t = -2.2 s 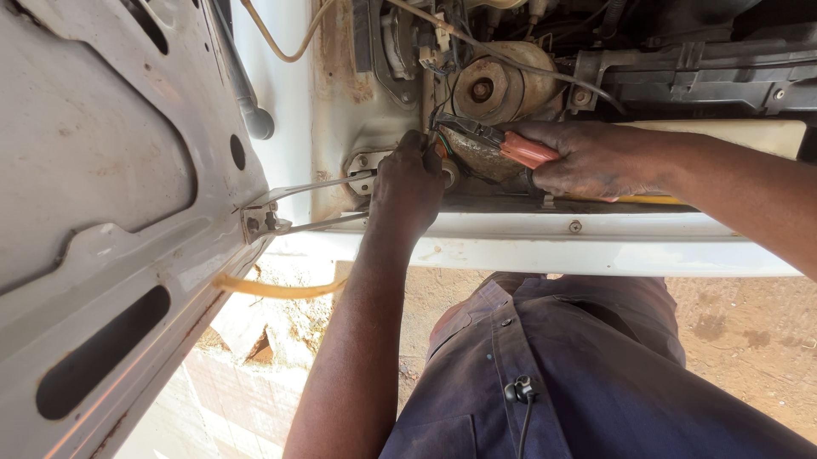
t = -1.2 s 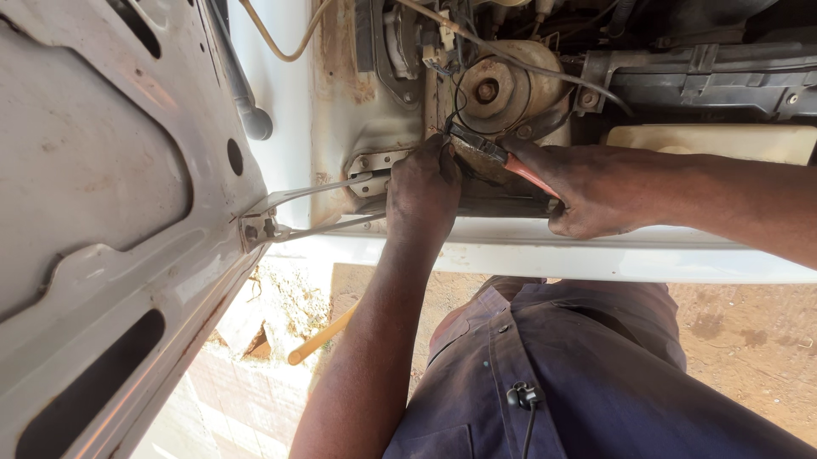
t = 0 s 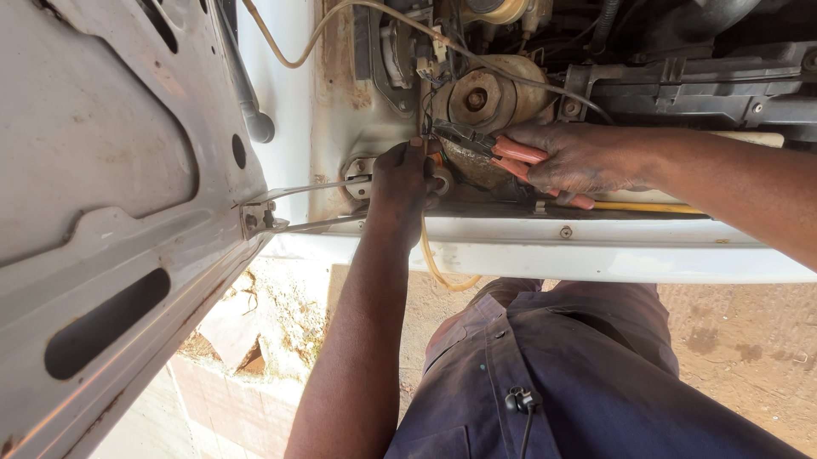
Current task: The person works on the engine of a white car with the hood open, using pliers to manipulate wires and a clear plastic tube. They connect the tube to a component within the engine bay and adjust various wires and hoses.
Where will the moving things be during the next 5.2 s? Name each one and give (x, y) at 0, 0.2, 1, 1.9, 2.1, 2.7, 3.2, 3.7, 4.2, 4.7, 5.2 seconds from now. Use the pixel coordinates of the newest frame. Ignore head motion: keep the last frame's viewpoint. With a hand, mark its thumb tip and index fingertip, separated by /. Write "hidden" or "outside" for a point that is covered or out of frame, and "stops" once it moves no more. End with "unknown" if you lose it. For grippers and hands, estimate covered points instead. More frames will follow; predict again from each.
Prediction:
red-handled pliers: (500, 150) (504, 148) (504, 161) (489, 151) (496, 150) (660, 244) (606, 198) (615, 179) (600, 129) (587, 114) (663, 87)
yellowish clear plastic tube: (429, 255) (428, 255) (434, 252) (423, 249) (429, 246) (424, 270) (460, 239) (436, 242) (424, 239) (445, 246) (538, 205)
left hand: (416, 138)/(441, 149) (418, 138)/(443, 151) (425, 136)/(447, 150) (426, 136)/(444, 152) (418, 136)/(440, 149) (427, 286)/(434, 246) (420, 227)/(431, 198) (424, 217)/(437, 197) (427, 261)/(432, 252) (450, 268)/(444, 257) (437, 198)/(447, 186)
right hand: (530, 185)/(505, 154) (528, 180)/(507, 141) (543, 210)/(511, 147) (542, 196)/(499, 134) (553, 192)/(509, 146) (673, 337)/(681, 257) (548, 313)/(569, 262) (560, 275)/(576, 232) (616, 210)/(570, 143) (547, 185)/(532, 138) (480, 147)/(476, 152)

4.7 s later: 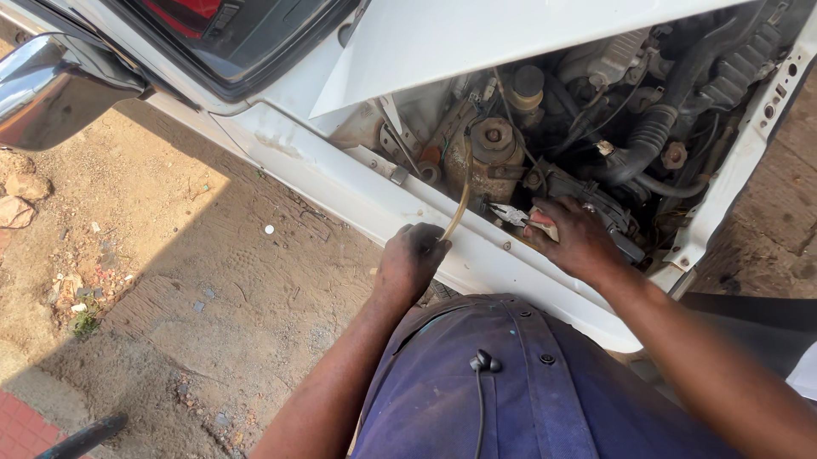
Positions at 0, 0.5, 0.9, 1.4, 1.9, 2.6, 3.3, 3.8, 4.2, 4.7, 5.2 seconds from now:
red-handled pliers: (534, 222) (575, 233) stops
yellowish clear plastic tube: (451, 228) (516, 241) (535, 230) (561, 222) (578, 219) (577, 222) (576, 212) (551, 197) (578, 207) stops
left hand: (446, 243)/(439, 236) (471, 195)/(471, 195) (491, 129)/(497, 131) (495, 131)/(501, 137) (500, 122)/(508, 122) (504, 114)/(506, 112) (507, 106)/(515, 109) (509, 111)/(521, 114) (513, 104)/(509, 105) (514, 107)/(510, 105) (507, 110)/(503, 109)
right hand: (527, 233)/(532, 204) (511, 187)/(502, 189) (523, 199)/(517, 203) (520, 167)/(524, 158) (512, 150)/(515, 142) (504, 150)/(499, 163) (499, 148)/(515, 153) (486, 149)/(499, 162) (499, 160)/(501, 147) stops

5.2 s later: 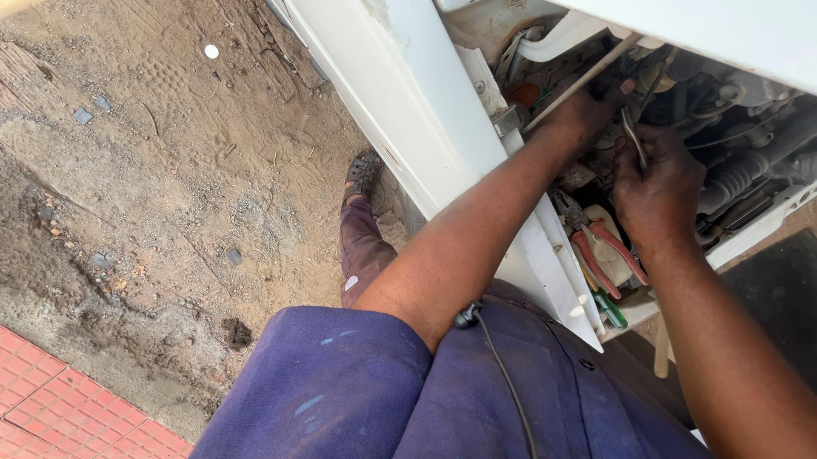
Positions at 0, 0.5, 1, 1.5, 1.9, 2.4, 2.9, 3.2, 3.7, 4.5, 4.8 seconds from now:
yellowish clear plastic tube: (656, 229) (633, 191) (625, 180) (652, 236) (641, 231) (639, 234) (622, 233) (631, 233) (640, 229) (623, 229) (637, 231)
left hand: (633, 89)/(615, 82) (628, 96)/(615, 95) (622, 103)/(614, 111) (621, 86)/(607, 77) (623, 94)/(603, 72) (626, 91)/(603, 73) (628, 95)/(614, 76) (629, 95)/(610, 78) (627, 94)/(600, 74) (625, 102)/(608, 104) (623, 101)/(605, 101)
right hand: (628, 144)/(634, 139) (623, 147)/(628, 146) (614, 146)/(615, 150) (623, 142)/(636, 151) (626, 146)/(634, 147) (629, 142)/(633, 141) (619, 137)/(615, 142) (621, 140)/(623, 145) (633, 148)/(647, 149) (617, 142)/(632, 146) (627, 142)/(643, 142)

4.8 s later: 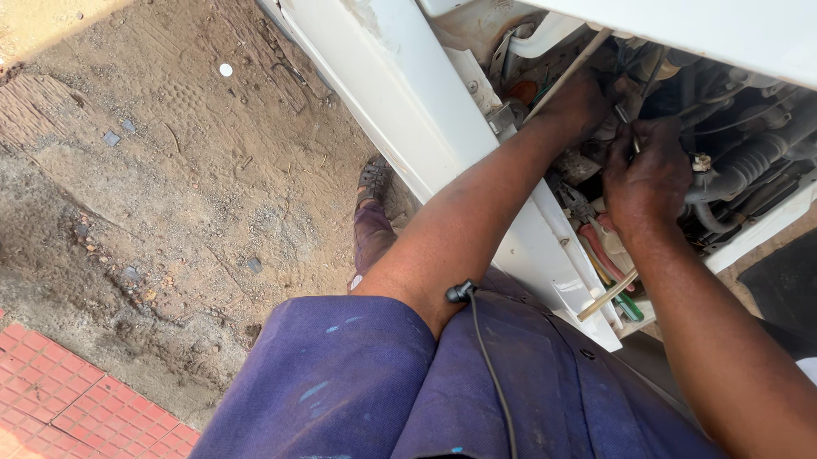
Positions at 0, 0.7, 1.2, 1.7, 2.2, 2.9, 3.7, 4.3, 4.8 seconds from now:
red-handled pliers: (591, 232) (591, 232) (591, 232) (591, 232) (649, 187) (650, 129) (643, 127) (639, 123) (641, 112)
yellowish clear plastic tube: (643, 219) (640, 218) (617, 225) (528, 226) (528, 194) (547, 211) (540, 215) (547, 223) (541, 233)
left hand: (620, 88)/(604, 89) (632, 83)/(609, 84) (631, 85)/(606, 83) (591, 106)/(582, 91) (573, 84)/(563, 86) (585, 107)/(583, 100) (572, 114)/(578, 111) (568, 121)/(568, 111) (571, 118)/(574, 128)
right hand: (621, 130)/(638, 129) (619, 132)/(638, 132) (631, 128)/(630, 120) (590, 259)/(615, 207) (649, 219)/(643, 192) (669, 163)/(656, 126) (666, 160)/(655, 128) (646, 143)/(643, 130) (661, 138)/(691, 116)

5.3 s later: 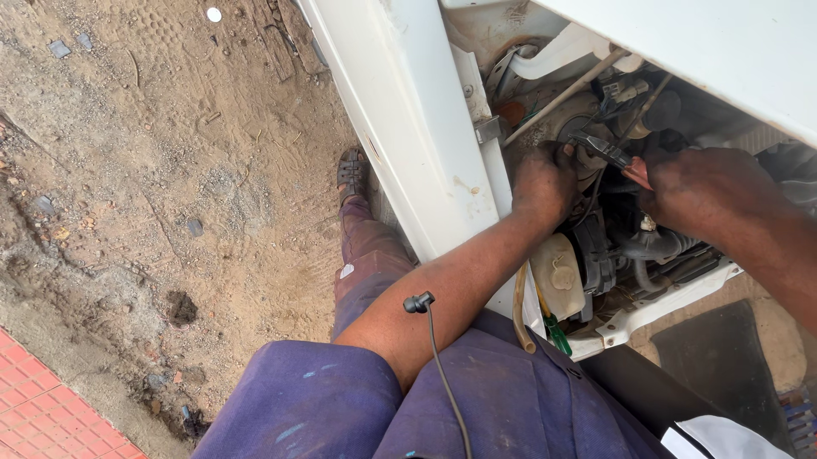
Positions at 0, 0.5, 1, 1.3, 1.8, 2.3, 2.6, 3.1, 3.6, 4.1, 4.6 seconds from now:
red-handled pliers: (632, 167) (629, 167) (627, 170) (627, 172) (625, 172) (630, 165) (628, 166) (626, 166) (626, 196) (563, 300) (548, 305)
yellowish clear plastic tube: (526, 255) (518, 248) (525, 238) (528, 237) (533, 234) (528, 231) (527, 226) (536, 232) (527, 220) (509, 202) (520, 186)
left hand: (568, 143)/(566, 149) (573, 140)/(566, 132) (578, 137)/(577, 134) (578, 141)/(581, 142) (580, 135)/(587, 153) (579, 141)/(578, 156) (579, 136)/(582, 153) (583, 127)/(588, 142) (573, 129)/(573, 129) (564, 131)/(569, 124) (531, 140)/(544, 110)
right hand: (650, 202)/(670, 190) (625, 177)/(637, 191) (613, 186)/(622, 187) (614, 185)/(620, 186) (613, 187)/(617, 187) (626, 201)/(647, 171) (626, 203)/(648, 167) (621, 202)/(642, 167) (617, 211)/(613, 208) (554, 305)/(547, 297) (543, 307)/(532, 302)

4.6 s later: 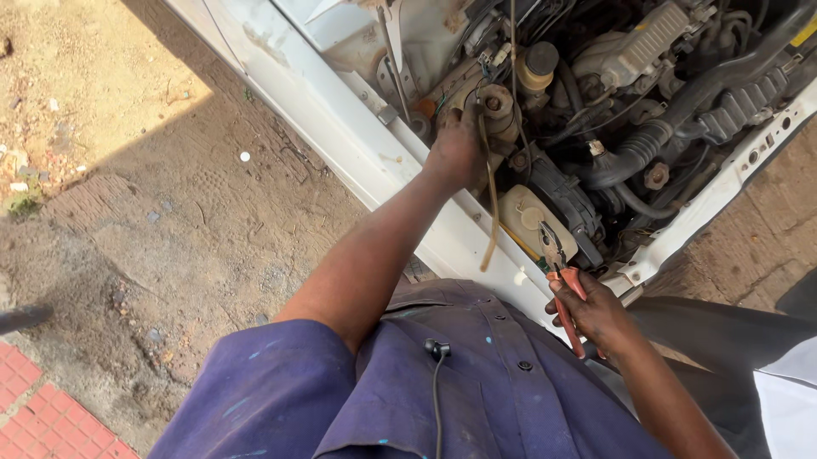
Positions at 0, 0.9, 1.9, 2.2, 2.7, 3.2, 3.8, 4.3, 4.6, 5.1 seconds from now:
red-handled pliers: (562, 278) (547, 320) (518, 255) (515, 251) (482, 219) (537, 210) stops
yellowish clear plastic tube: (492, 181) (489, 199) (487, 204) (488, 204) (480, 215) (510, 223) (558, 210) (589, 157) (578, 144) (575, 151)
left hand: (480, 140)/(478, 112) (509, 248)/(535, 236) (480, 207)/(504, 195) (486, 216)/(517, 198) (478, 224)/(499, 211) (506, 219)/(518, 209) (516, 109)/(548, 96) (528, 85)/(528, 82) (526, 89)/(523, 88) (525, 97)/(523, 96)
right hand: (553, 281)/(552, 282) (529, 322)/(525, 322) (515, 277)/(534, 260) (515, 275)/(532, 255) (495, 251)/(506, 218) (541, 280)/(559, 262) (554, 210)/(569, 189) (595, 125)/(593, 121) (586, 108)/(578, 104) (569, 113)/(561, 122)

